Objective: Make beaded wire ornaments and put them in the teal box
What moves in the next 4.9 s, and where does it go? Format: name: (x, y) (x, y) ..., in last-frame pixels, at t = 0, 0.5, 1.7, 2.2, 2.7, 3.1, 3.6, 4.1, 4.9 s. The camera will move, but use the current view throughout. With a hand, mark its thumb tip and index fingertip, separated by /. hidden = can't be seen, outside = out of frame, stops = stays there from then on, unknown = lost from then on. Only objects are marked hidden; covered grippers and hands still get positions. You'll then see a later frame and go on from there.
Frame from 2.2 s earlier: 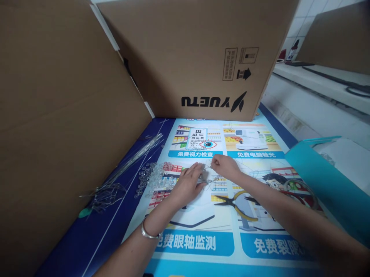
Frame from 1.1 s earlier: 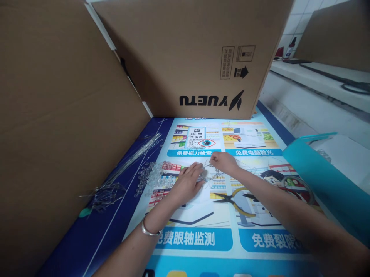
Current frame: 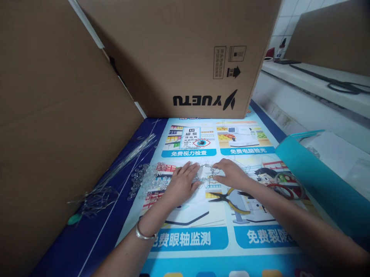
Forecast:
left hand: (200, 182)/(202, 167) (195, 176)/(199, 165) (195, 164)/(196, 164) (196, 167)/(197, 160) (193, 165)/(195, 164) (193, 163)/(194, 165) (192, 164)/(193, 163) (192, 164)/(193, 164) (193, 166)/(195, 161)
right hand: (214, 178)/(213, 166) (215, 175)/(214, 166) (215, 175)/(213, 167) (215, 175)/(213, 168) (215, 175)/(212, 168) (215, 175)/(212, 169) (215, 174)/(212, 169) (215, 173)/(211, 168) (216, 169)/(213, 165)

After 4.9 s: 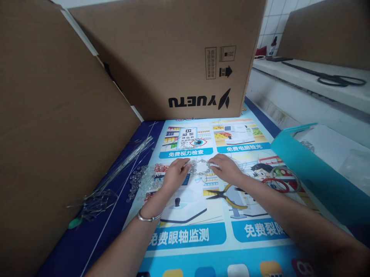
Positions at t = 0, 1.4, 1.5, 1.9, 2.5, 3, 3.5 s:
left hand: (189, 165)/(191, 160) (163, 215)/(170, 201) (166, 232)/(176, 211) (198, 225)/(200, 223) (198, 224)/(203, 222) (193, 226)/(202, 226) (193, 230)/(202, 229)
right hand: (213, 167)/(209, 163) (229, 200)/(226, 192) (231, 206)/(224, 193) (232, 210)/(225, 201) (226, 223)/(223, 223) (222, 227)/(220, 226) (217, 226)/(216, 223)

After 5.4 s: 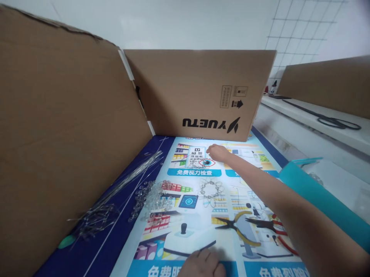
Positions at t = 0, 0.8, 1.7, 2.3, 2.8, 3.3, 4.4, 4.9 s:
red-handled scissors: (271, 225) (271, 225) (282, 216) (288, 212) (249, 164) stops
left hand: (215, 264)/(215, 271) (221, 271)/(215, 275) outside outside outside outside outside outside

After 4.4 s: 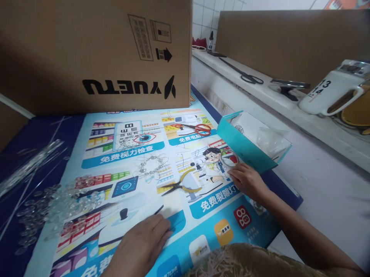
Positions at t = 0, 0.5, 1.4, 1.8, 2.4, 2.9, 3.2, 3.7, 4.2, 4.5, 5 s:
short thin silver wire: hidden hidden hidden hidden (185, 215) (183, 211) (180, 207) (173, 206) (156, 210) (151, 213) (161, 211)
left hand: (170, 232)/(168, 235) (167, 234)/(169, 234) (138, 238)/(142, 237) (155, 240)/(155, 242) (150, 244)/(159, 241) (155, 241)/(160, 242) (149, 247)/(161, 239) (157, 227)/(159, 228) (155, 218)/(160, 217) (157, 216)/(158, 224) (155, 211)/(159, 210)
right hand: (232, 175)/(228, 173) (222, 177)/(221, 178) (212, 176)/(210, 171) (203, 187)/(203, 190) (187, 204)/(189, 204) (187, 206)/(188, 205) (191, 202)/(189, 202) (184, 199)/(184, 202) (158, 207)/(159, 214) (154, 210)/(152, 215) (167, 212)/(166, 208)

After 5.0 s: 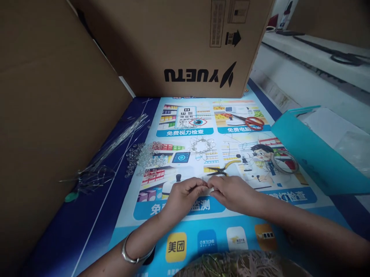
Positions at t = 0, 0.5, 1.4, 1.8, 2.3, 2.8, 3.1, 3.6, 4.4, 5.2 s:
right hand: (214, 192)/(212, 188) (213, 188)/(211, 185) (210, 184)/(205, 186) (210, 186)/(205, 185) (210, 186)/(206, 186) (209, 185)/(204, 183) (209, 185)/(205, 184) (209, 187)/(205, 184) (208, 191)/(202, 186) (208, 193)/(202, 192)

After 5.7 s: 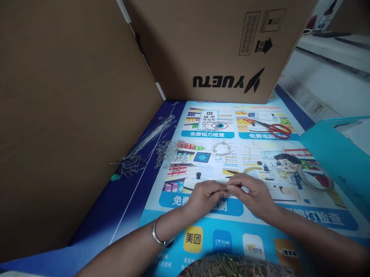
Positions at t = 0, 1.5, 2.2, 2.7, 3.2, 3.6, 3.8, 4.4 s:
left hand: (226, 193)/(230, 194) (219, 198)/(221, 195) (225, 193)/(226, 196) (227, 193)/(224, 197) (227, 192)/(223, 197) (225, 192)/(223, 197) (225, 191)/(223, 197) (223, 189)/(222, 193)
right hand: (231, 187)/(230, 189) (230, 197)/(225, 195) (233, 188)/(231, 189) (234, 184)/(234, 188) (234, 182)/(234, 184) (235, 182)/(234, 184) (235, 181)/(234, 184) (239, 198)/(233, 192)

